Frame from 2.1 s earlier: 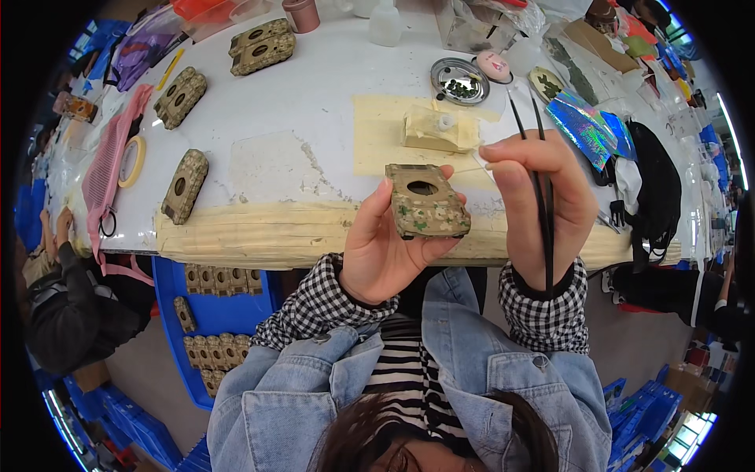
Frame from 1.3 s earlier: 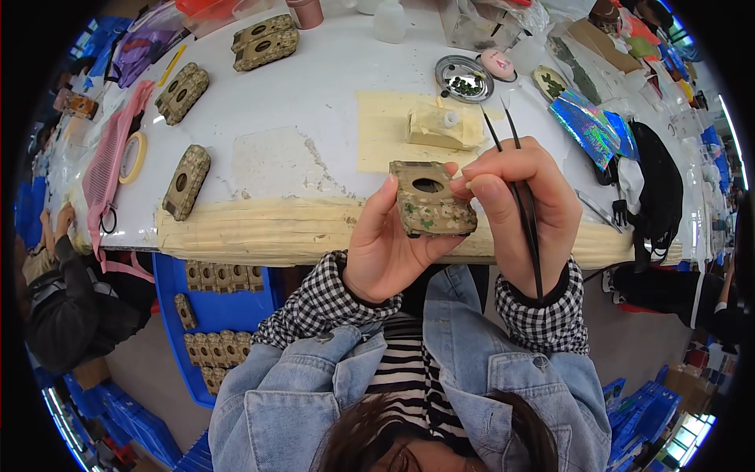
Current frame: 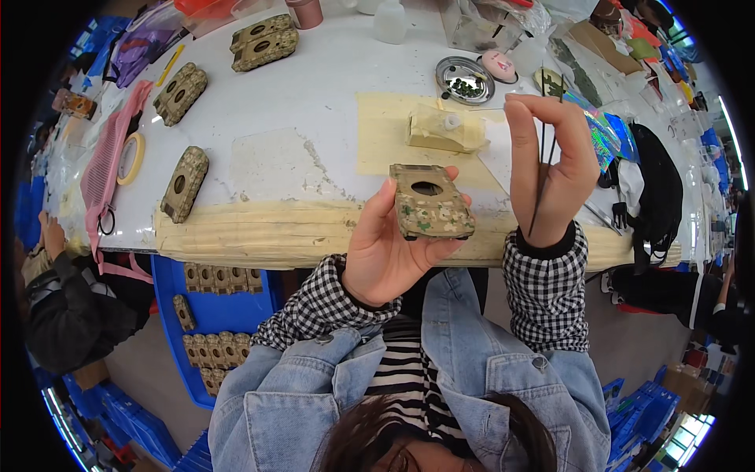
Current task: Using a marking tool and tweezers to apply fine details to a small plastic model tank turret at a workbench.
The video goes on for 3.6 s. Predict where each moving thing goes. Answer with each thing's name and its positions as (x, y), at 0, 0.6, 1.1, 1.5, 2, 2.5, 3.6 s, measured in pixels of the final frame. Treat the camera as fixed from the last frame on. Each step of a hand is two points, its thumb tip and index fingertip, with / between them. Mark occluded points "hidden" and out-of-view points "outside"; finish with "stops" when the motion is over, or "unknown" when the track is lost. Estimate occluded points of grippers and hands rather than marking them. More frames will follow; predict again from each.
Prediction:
camouflage model tank hull: (431, 202) (431, 200) (428, 200) (426, 201) (423, 207) (490, 232) hidden
black tweezers: (544, 159) (520, 194) (516, 194) (543, 153) (572, 176) (588, 207) (570, 172)
thin wooden applicator stick: (484, 111) (460, 182) (458, 182) (474, 119) (459, 120) stops
right hand: (504, 108)/(515, 107) (473, 170)/(472, 170) (470, 169)/(469, 169) (503, 110)/(506, 109) (574, 149)/(554, 114) (564, 198)/(554, 188) (554, 173)/(550, 181)

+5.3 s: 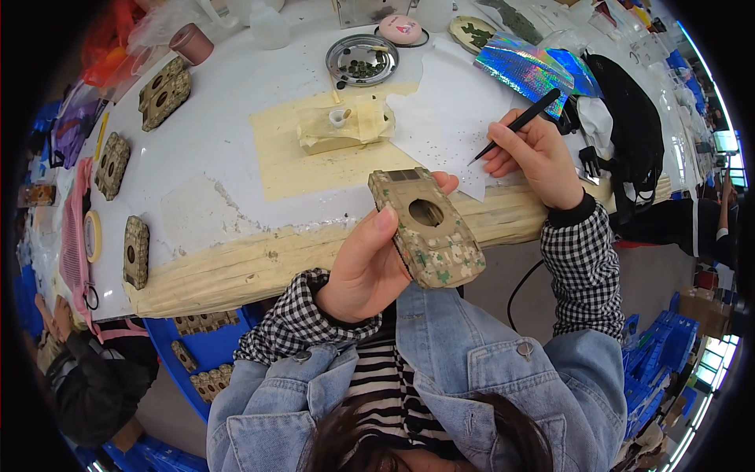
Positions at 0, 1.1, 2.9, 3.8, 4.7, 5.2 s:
black tweezers: (517, 125) (505, 139) (475, 151) (477, 154) (487, 157) (488, 164)
right hand: (495, 128)/(492, 140) (466, 147)/(461, 164) (434, 173)/(427, 175) (434, 173)/(431, 175) (436, 181)/(433, 177) (436, 189)/(434, 183)

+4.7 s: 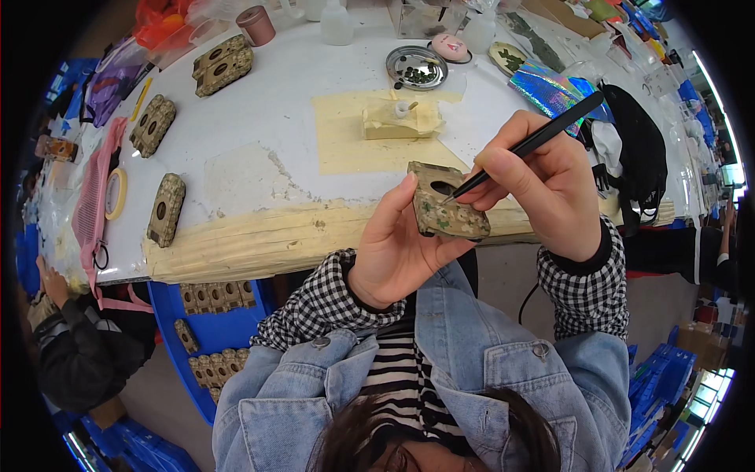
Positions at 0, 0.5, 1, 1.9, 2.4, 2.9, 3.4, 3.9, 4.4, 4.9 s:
camouflage model tank hull: hidden hidden (443, 202) (442, 202) (441, 200) (437, 198) (436, 198) (436, 198) (423, 202) (396, 190)
black tweezers: (526, 145) (527, 149) (524, 150) (525, 143) (529, 151) (528, 247) (526, 249) (524, 252) (555, 193) (460, 129)
right hand: (489, 158)/(483, 159) (490, 163)/(485, 163) (487, 163)/(482, 163) (499, 145)/(492, 151) (487, 165)/(483, 165) (463, 244)/(478, 213) (460, 244)/(474, 213) (458, 247)/(474, 215) (503, 188)/(515, 166) (429, 111)/(433, 96)

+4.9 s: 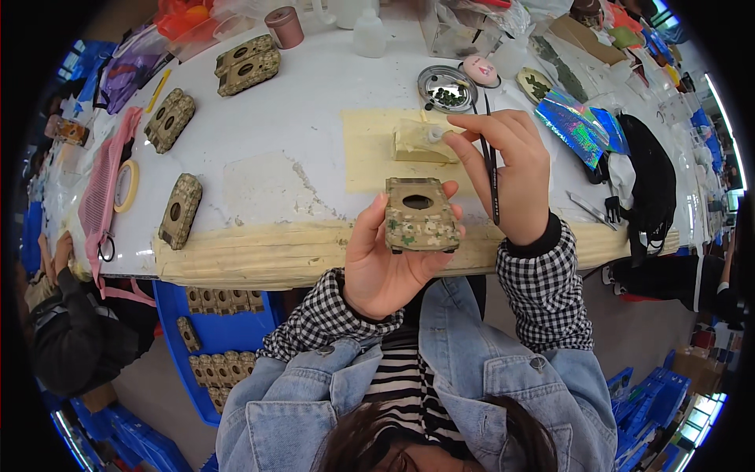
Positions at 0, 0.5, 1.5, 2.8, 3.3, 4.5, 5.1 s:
camouflage model tank hull: (421, 215) (421, 212) (424, 212) (474, 245) (490, 242) stops
black tweezers: (488, 159) (519, 164) (516, 202) (577, 208) (565, 189) hidden hidden
thin wooden applicator stick: (447, 133) (456, 130) (450, 193) (443, 132) stops
left hand: (377, 192)/(440, 180) (370, 190)/(445, 183) (370, 192)/(433, 182) (443, 210)/(491, 200) (466, 205)/(501, 199) stops
right hand: (459, 139)/(465, 124) (480, 135)/(488, 123) (466, 194)/(472, 190) (561, 202)/(552, 191) (550, 191)/(543, 198) unknown

